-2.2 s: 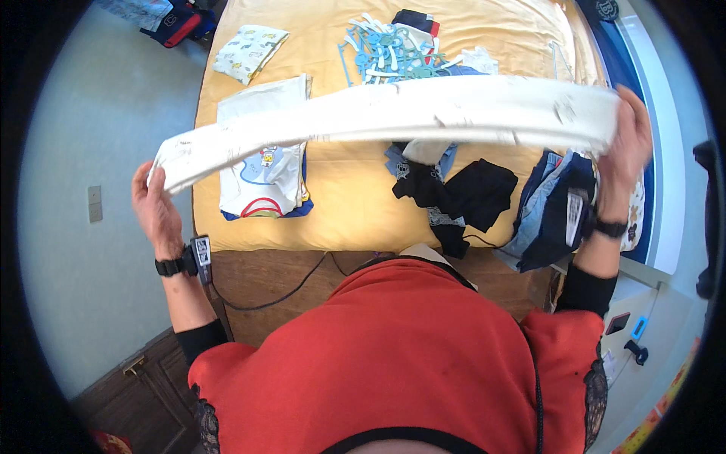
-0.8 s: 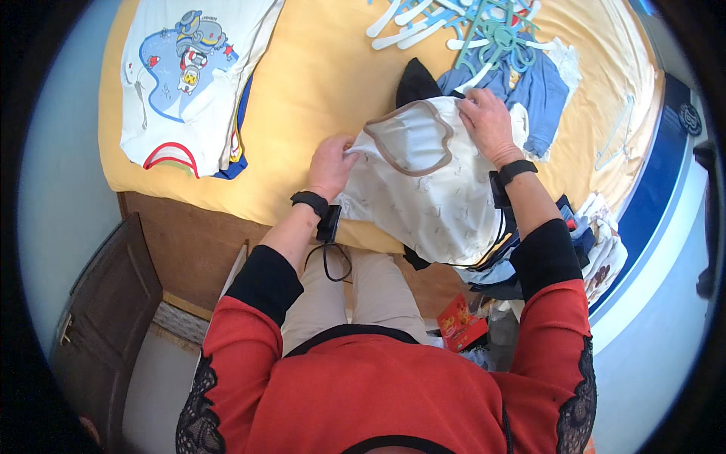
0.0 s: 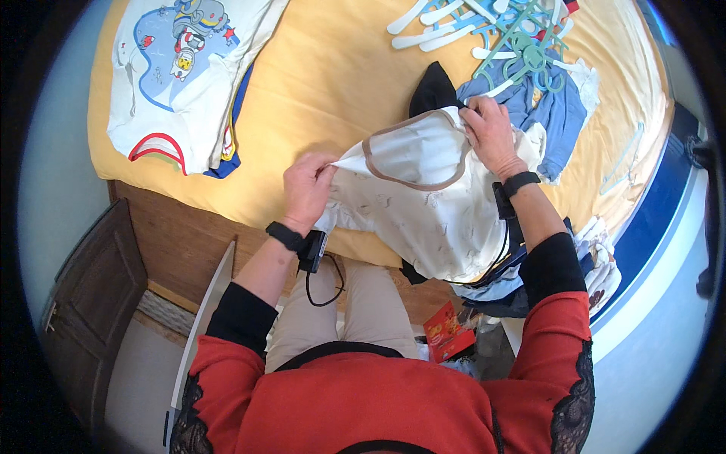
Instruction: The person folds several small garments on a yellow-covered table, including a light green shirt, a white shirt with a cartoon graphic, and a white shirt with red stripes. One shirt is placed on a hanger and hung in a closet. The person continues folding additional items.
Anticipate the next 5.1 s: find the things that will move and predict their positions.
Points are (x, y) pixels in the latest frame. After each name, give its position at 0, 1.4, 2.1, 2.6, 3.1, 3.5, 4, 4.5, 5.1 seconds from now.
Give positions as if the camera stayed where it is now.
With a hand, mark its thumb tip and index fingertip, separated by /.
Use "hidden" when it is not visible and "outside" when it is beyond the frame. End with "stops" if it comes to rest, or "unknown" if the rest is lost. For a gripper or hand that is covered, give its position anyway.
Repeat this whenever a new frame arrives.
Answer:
white patterned shirt with brown collar: (431, 210) outside (180, 432) (252, 349) (355, 153) (349, 131) (334, 145) (326, 165) (114, 124)
left hand: (333, 167)/(334, 160) outside unknown

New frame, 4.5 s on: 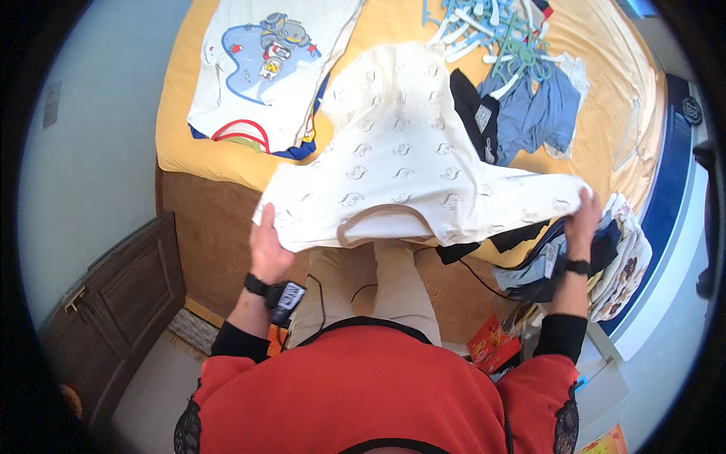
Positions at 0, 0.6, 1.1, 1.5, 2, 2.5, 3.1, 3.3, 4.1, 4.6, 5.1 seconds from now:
white patterned shirt with brown collar: (391, 148) (286, 47) outside (245, 17) (269, 44) (284, 56) (274, 52) (276, 50) (271, 44) (268, 51) (269, 51)
left hand: (268, 203)/(283, 192) (120, 39)/(124, 23) unknown

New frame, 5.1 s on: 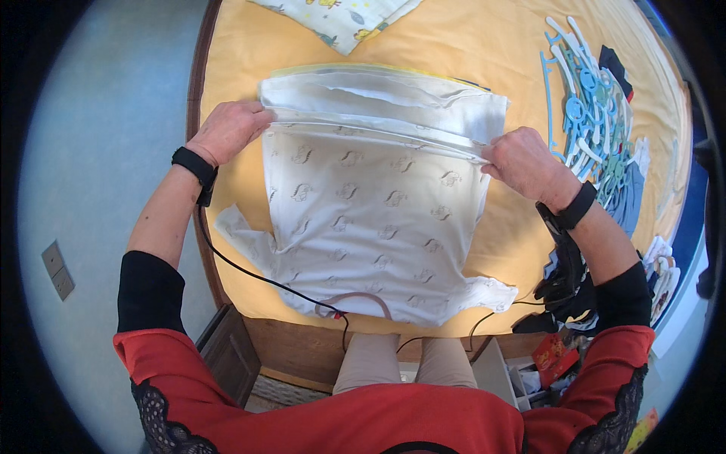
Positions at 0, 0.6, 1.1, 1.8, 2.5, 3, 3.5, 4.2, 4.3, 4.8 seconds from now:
white patterned shirt with brown collar: (372, 204) (374, 200) (375, 195) (375, 198) (370, 196) (370, 205) (372, 199) (369, 190) stops
left hand: (261, 126)/(266, 121) (308, 102)/(338, 89) (277, 88)/(279, 78) (269, 97)/(267, 96) (273, 80)/(278, 70) (302, 258)/(314, 247) (310, 302)/(313, 295) (401, 302)/(397, 300) (398, 302)/(397, 302) (382, 300)/(383, 301)
right hand: (491, 165)/(498, 159) (446, 114)/(432, 92) (483, 130)/(490, 123) (500, 126)/(511, 126) (500, 100)/(509, 99) (446, 137)/(432, 117) (437, 237)/(428, 231) (499, 292)/(501, 284) (502, 300)/(505, 292) (520, 318)/(522, 319)

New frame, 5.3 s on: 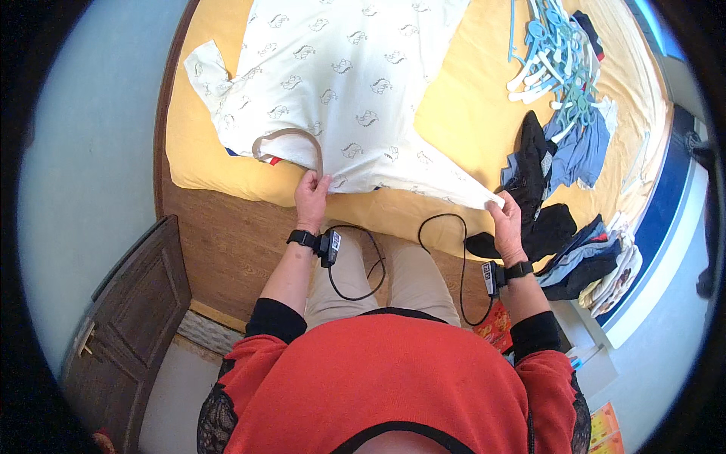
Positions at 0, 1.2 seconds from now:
left hand: (327, 177)/(325, 180) (368, 181)/(370, 174)
right hand: (487, 203)/(489, 205) (379, 93)/(375, 90)

